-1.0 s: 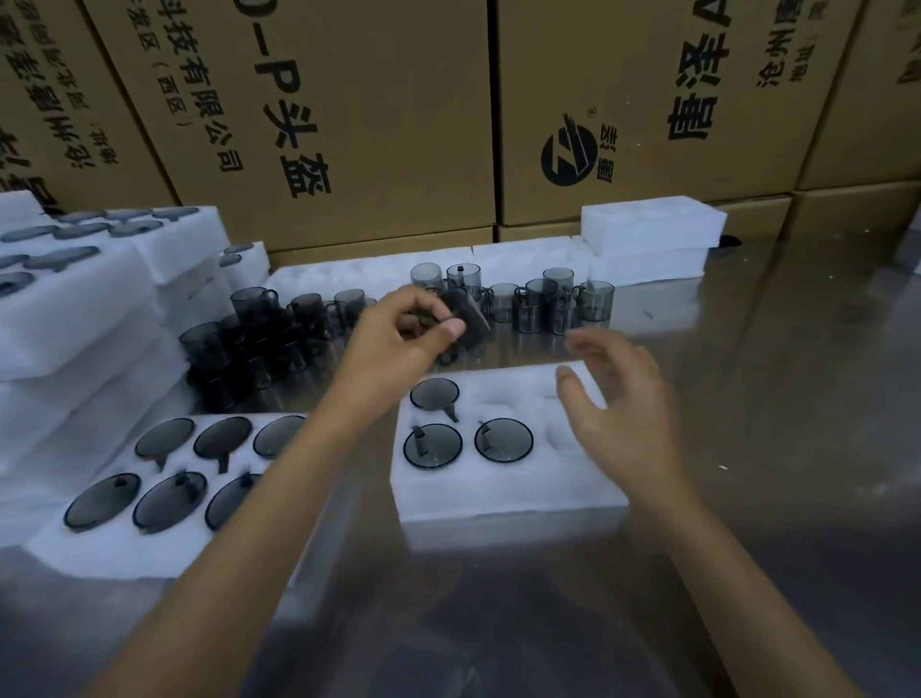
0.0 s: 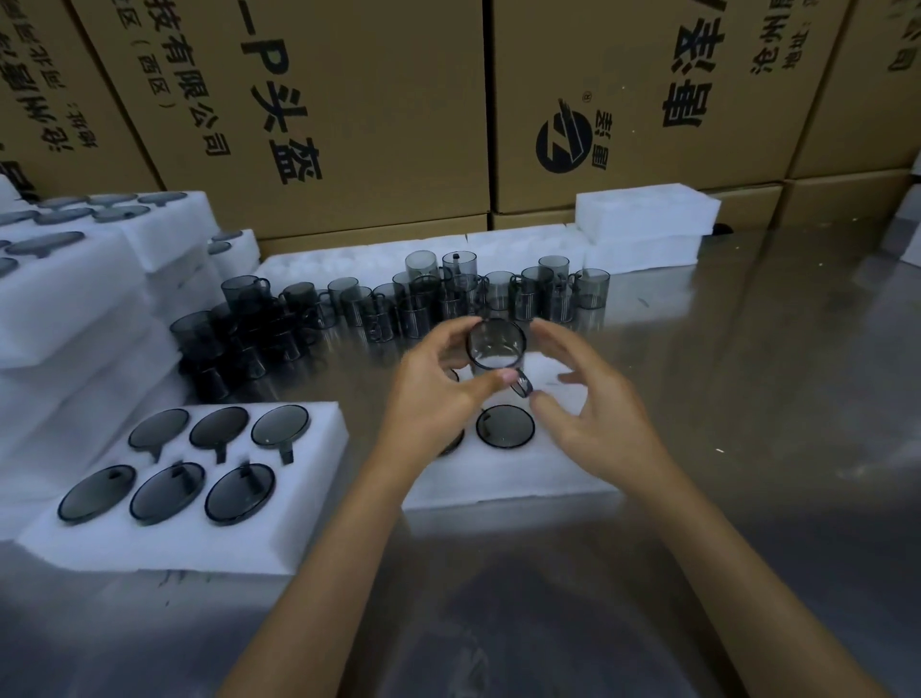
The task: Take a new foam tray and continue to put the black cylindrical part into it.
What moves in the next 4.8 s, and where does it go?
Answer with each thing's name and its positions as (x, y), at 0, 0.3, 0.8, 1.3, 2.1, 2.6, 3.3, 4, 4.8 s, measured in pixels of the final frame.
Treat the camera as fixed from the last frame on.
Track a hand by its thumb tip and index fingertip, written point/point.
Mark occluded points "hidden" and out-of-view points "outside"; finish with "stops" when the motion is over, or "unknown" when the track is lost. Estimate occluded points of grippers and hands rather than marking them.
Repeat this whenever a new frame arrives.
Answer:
smoky black glass cup with handle: (497, 353) (492, 347) (494, 365) (493, 378) (501, 372) stops
smoky black glass cup with handle: (459, 268) (459, 268) (459, 268) (459, 268) (468, 267) (512, 278) (571, 345) (559, 352) (567, 367)
left hand: (515, 372)/(484, 318) (507, 367)/(481, 313) (514, 375)/(488, 332) (490, 375)/(483, 353) (458, 286)/(456, 264) (497, 311)/(495, 297) (561, 381)/(556, 299) (560, 363)/(552, 313) (555, 365)/(554, 333)
right hand: (535, 390)/(530, 323) (581, 374)/(562, 332) (547, 381)/(506, 337) (530, 393)/(503, 363) (610, 353)/(592, 344) (610, 348)/(608, 316) (605, 352)/(606, 338) (584, 366)/(586, 367) (619, 339)/(574, 353)

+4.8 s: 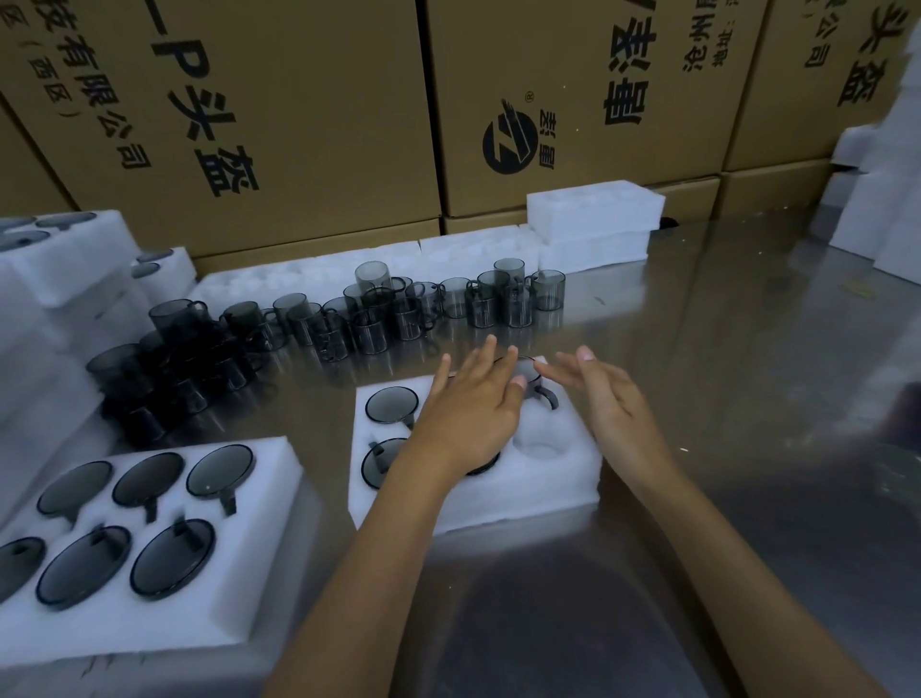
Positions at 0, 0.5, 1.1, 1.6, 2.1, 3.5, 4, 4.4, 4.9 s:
smoky black glass cup with handle: (370, 334) (370, 334) (377, 333) (398, 338) (535, 366) (539, 422) (544, 428) stops
left hand: (517, 376)/(514, 342) (517, 389)/(516, 352) (375, 321)/(377, 316) (404, 349)/(394, 342) (515, 382)/(534, 321) (553, 444)/(521, 390) (538, 425)/(533, 381) (535, 431)/(508, 367) (509, 419)/(506, 371)
right hand: (579, 347)/(534, 364) (588, 374)/(543, 379) (585, 348)/(546, 366) (580, 351)/(545, 374) (523, 372)/(525, 328) (539, 388)/(544, 395) (548, 409)/(539, 366) (540, 408)/(529, 356) (539, 410)/(537, 355)

